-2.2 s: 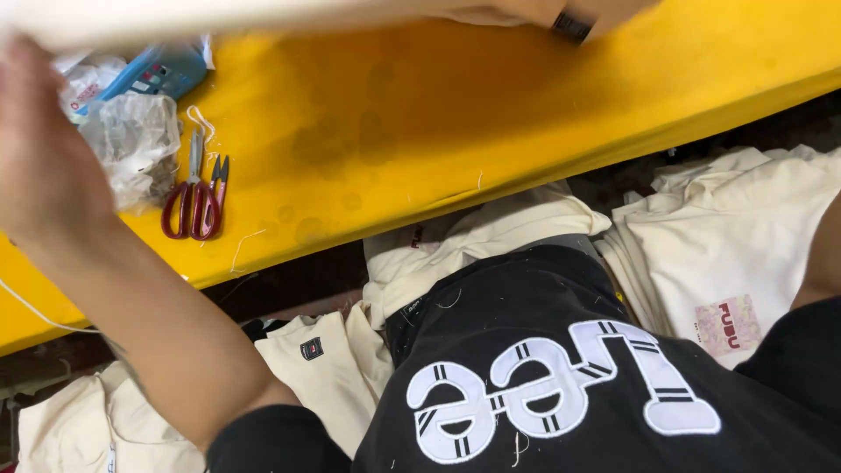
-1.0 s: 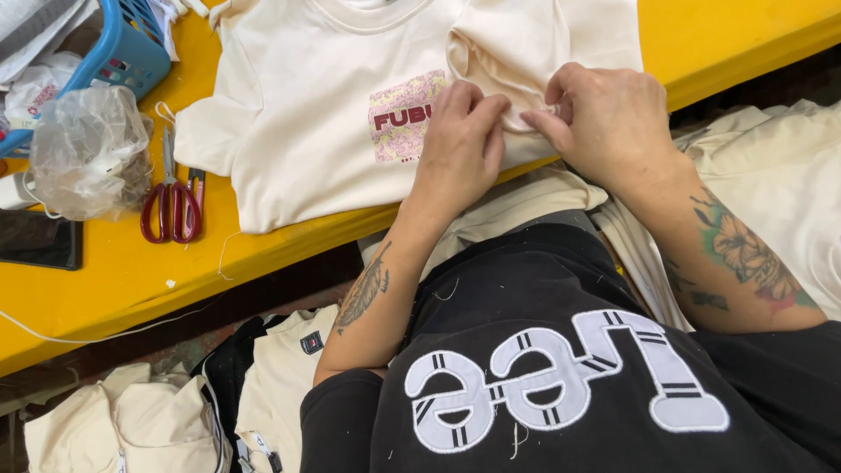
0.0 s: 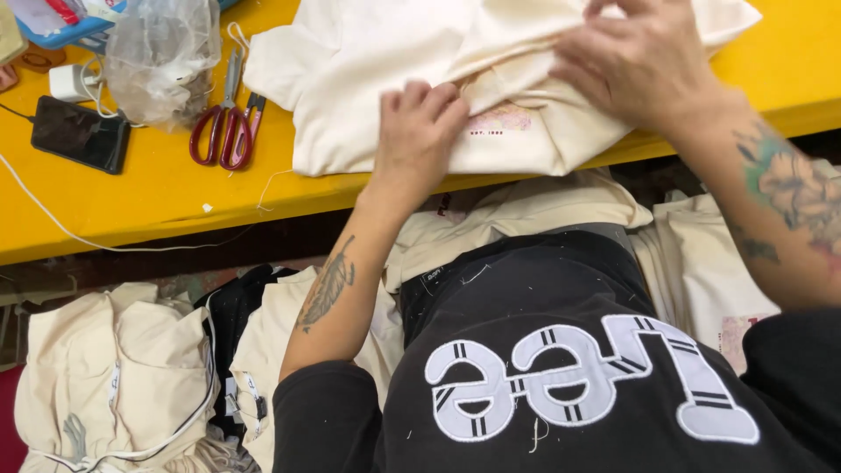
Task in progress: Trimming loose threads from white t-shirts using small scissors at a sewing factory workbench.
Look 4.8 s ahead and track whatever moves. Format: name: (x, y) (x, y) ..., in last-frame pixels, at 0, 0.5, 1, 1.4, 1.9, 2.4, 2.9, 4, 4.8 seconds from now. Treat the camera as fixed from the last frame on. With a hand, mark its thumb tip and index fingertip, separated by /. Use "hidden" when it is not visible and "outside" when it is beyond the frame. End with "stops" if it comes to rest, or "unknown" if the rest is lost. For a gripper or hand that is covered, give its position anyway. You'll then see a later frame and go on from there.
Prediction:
cream FUBU t-shirt: (486, 72) (464, 92) (470, 97) (480, 89) (469, 82) (483, 81) (491, 70) (485, 64) (485, 62)
red-handled scissors: (225, 116) (227, 116) (230, 122) (213, 117) (190, 110) (203, 124) stops
left hand: (460, 115)/(464, 101) (236, 133)/(217, 122) (242, 134)/(221, 130) (219, 118)/(210, 117) (226, 129)/(211, 108) (420, 90)/(406, 66) (438, 31)/(435, 9) (484, 74)/(487, 53) (539, 124)/(526, 105)
right hand: (542, 65)/(565, 54) (496, 76)/(511, 75) (519, 87)/(531, 85) (547, 135)/(522, 117) (509, 73)/(508, 66) (581, 41)/(624, 14) outside (623, 16)/outside (665, 1)/outside

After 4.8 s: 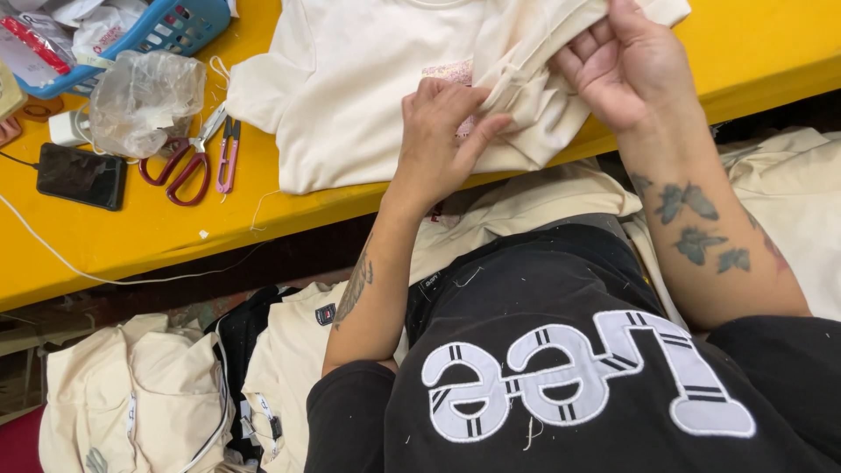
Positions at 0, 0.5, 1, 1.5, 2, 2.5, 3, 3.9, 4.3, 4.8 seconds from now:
cream FUBU t-shirt: (447, 68) (445, 71) (433, 97) (440, 82) stops
red-handled scissors: (188, 154) (188, 154) (194, 155) (187, 193) (424, 126) (435, 124) (442, 129) stops
left hand: (505, 121)/(492, 105) (493, 112)/(502, 99) (179, 181)/(177, 154) (211, 207)/(174, 197) (419, 175)/(413, 128) (425, 170)/(419, 126) (425, 171)/(426, 134) (435, 171)/(430, 125) (435, 171)/(430, 130) (434, 169)/(432, 131)
right hand: outside (529, 79)/(524, 67) (500, 94)/(513, 36) (498, 59)/(500, 54) (508, 50)/(519, 43) (506, 64)/(507, 49) (509, 69)/(510, 48) (502, 80)/(500, 63) (499, 79)/(500, 62) (499, 81)/(504, 47)

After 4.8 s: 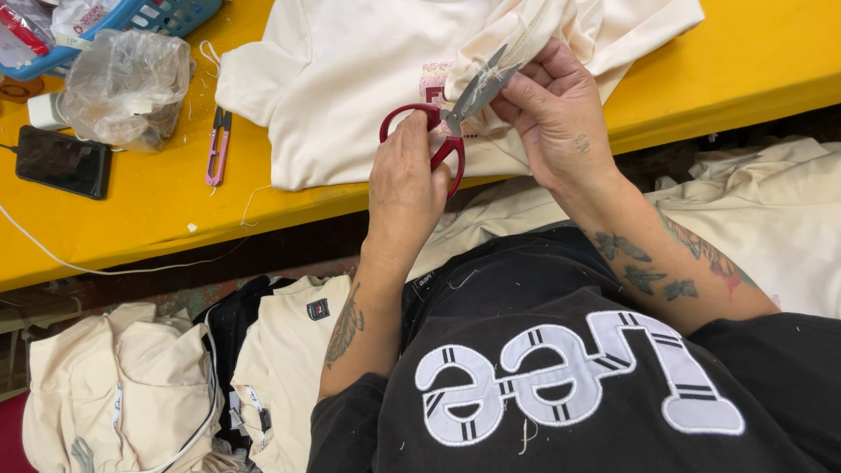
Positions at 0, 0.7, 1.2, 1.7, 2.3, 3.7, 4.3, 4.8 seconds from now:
red-handled scissors: (444, 121) (440, 137) (427, 135) (441, 125) (439, 129) (432, 128) stops
left hand: (431, 167)/(430, 127) (422, 179)/(428, 139) (421, 174)/(406, 125) (426, 162)/(415, 119) (422, 173)/(422, 128) (413, 180)/(414, 140) (411, 179)/(414, 149) (412, 179)/(416, 148)
right hand: (503, 77)/(509, 40) (519, 61)/(513, 38) (526, 51)/(517, 38) (524, 53)/(523, 51) (524, 57)/(518, 35) (487, 91)/(487, 61) (497, 74)/(492, 56) (480, 96)/(477, 64)

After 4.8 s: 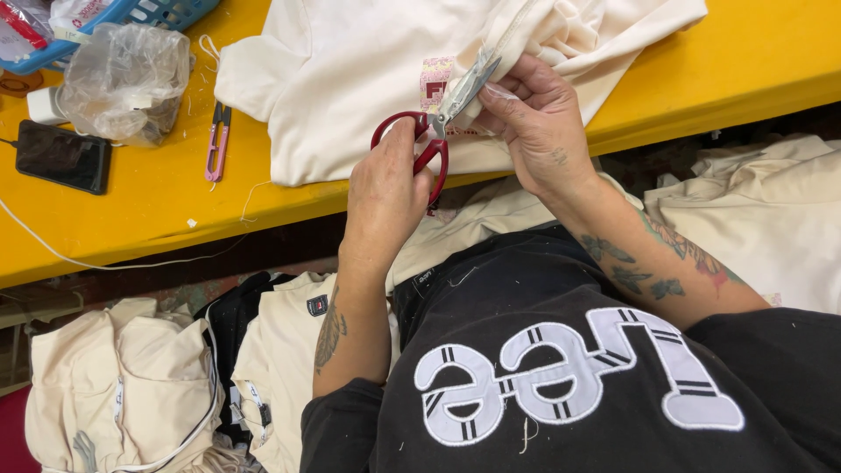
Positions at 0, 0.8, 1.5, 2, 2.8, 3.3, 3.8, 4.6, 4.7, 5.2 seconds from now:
red-handled scissors: (432, 124) (425, 130) (431, 127) (416, 130) (434, 126) (423, 125) (433, 110) (424, 122) stops
left hand: (413, 175)/(417, 144) (406, 177)/(411, 137) (411, 177)/(413, 140) (407, 177)/(405, 146) (415, 173)/(420, 134) (421, 165)/(417, 138) (434, 139)/(422, 115) (416, 162)/(410, 131) (416, 162)/(412, 132) (412, 169)/(409, 137)
right hand: (483, 91)/(479, 59) (494, 77)/(493, 49) (488, 88)/(486, 58) (496, 77)/(490, 50) (512, 65)/(506, 42) (504, 71)/(499, 47) (518, 54)/(512, 47) (487, 74)/(485, 40) (484, 77)/(478, 46) (470, 87)/(466, 53)

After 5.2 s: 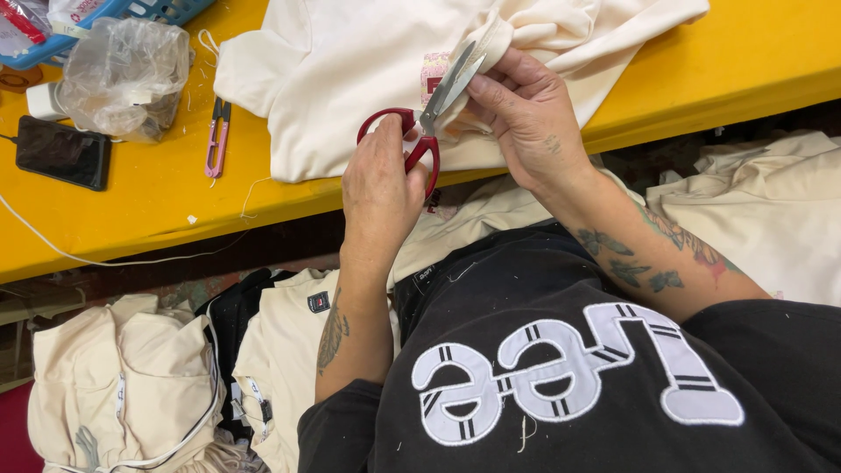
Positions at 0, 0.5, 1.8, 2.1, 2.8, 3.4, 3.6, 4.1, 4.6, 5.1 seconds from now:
red-handled scissors: (422, 124) (422, 127) (541, 208) (412, 117) (460, 110) (467, 126) (445, 123) (434, 127) stops
left hand: (413, 166)/(410, 134) (413, 172)/(415, 143) (521, 175)/(522, 180) (412, 149)/(416, 110) (453, 141)/(451, 115) (455, 149)/(459, 125) (438, 157)/(440, 116) (415, 168)/(418, 135) (414, 167)/(419, 134) (402, 166)/(409, 140)
right hand: (471, 83)/(467, 49) (471, 83)/(471, 39) (473, 69)/(500, 65) unknown

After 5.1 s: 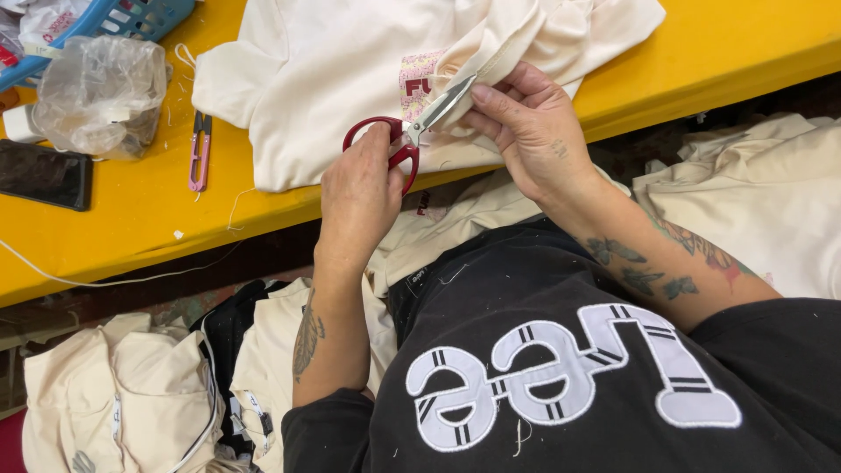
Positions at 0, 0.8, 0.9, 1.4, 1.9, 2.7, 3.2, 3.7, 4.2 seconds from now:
red-handled scissors: (409, 133) (410, 131) (410, 132) (403, 131) (404, 133) (388, 132) (386, 135) stops
left hand: (384, 175)/(388, 149) (388, 177)/(391, 149) (388, 177)/(390, 151) (387, 178)/(388, 140) (385, 175)/(388, 145) (383, 173)/(375, 126) (375, 175)/(371, 133) (380, 177)/(369, 129) (382, 181)/(376, 151)
right hand: (475, 94)/(476, 71) (465, 105)/(465, 81) (468, 99)/(466, 76) (469, 91)/(467, 63) (456, 100)/(453, 75) (448, 91)/(443, 54) (437, 98)/(436, 57) (429, 110)/(430, 66) (428, 112)/(436, 54)

